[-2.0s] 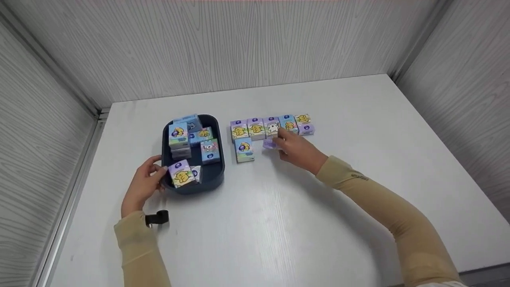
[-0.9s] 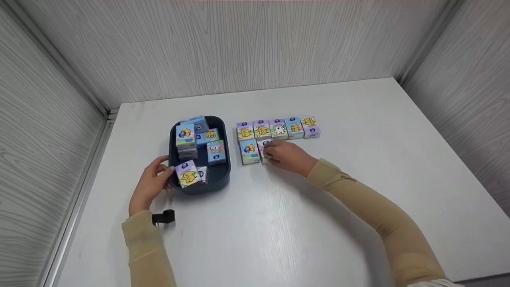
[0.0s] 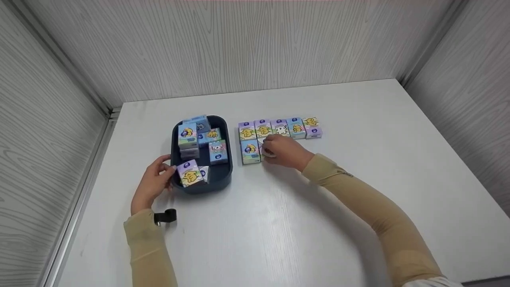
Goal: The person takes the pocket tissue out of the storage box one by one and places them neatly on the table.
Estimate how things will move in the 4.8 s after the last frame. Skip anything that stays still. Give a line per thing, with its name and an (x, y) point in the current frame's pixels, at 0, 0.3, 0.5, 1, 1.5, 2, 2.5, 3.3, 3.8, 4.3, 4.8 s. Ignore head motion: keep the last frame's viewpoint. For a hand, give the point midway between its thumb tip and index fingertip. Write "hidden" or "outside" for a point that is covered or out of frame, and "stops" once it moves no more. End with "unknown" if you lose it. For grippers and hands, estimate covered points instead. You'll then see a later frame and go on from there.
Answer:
purple tissue pack with yellow cartoon: (190, 174) (190, 174) (190, 174) (190, 174) (188, 174) (188, 171) (201, 158) (284, 143) (286, 152) stops
right hand: (261, 151) (245, 144) (227, 148) (195, 165) (187, 168) (186, 171) (195, 157) (278, 141) (283, 151) (280, 148) (267, 141)

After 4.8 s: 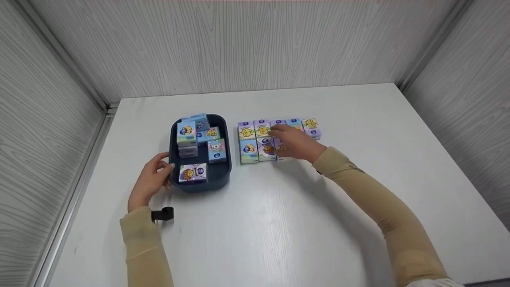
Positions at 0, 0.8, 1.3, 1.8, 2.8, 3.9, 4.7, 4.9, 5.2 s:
blue-green tissue pack with yellow cartoon: (186, 132) (185, 132) (186, 135) (188, 133) (285, 133) (299, 147) stops
right hand: (266, 141) (190, 131) (177, 135) (182, 139) (276, 134) (295, 149) (281, 144) (266, 141) (239, 131)

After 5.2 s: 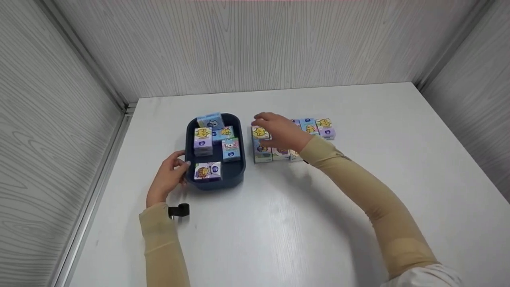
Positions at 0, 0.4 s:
right hand: (253, 130) (217, 116)

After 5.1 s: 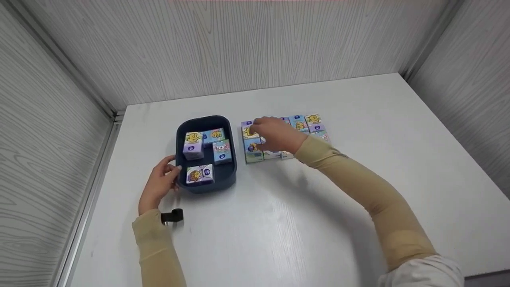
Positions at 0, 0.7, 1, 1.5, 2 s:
purple tissue pack with yellow cartoon: (193, 143) (192, 144) (192, 144) (193, 147) (202, 154)
right hand: (250, 138) (189, 144) (186, 147) (189, 145) (194, 147)

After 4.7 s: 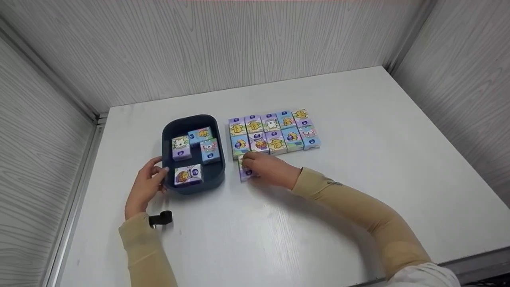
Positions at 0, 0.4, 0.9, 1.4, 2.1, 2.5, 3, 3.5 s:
right hand: (245, 169) (243, 166) (227, 152) (204, 148) (204, 150) (204, 153) (203, 157) (197, 145)

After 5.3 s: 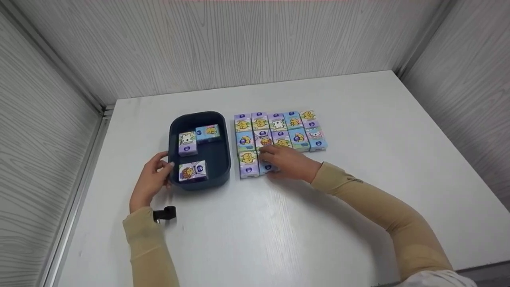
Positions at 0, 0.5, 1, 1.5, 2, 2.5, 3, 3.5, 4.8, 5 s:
purple-white tissue pack with brown cartoon: (192, 171) (192, 171) (192, 171) (192, 171) (192, 170) (194, 160) (276, 151) (294, 170) (285, 160) (285, 160)
right hand: (260, 164) (259, 162) (238, 149) (195, 157) (192, 166) (198, 159) (270, 153) (289, 172) (279, 162) (276, 159)

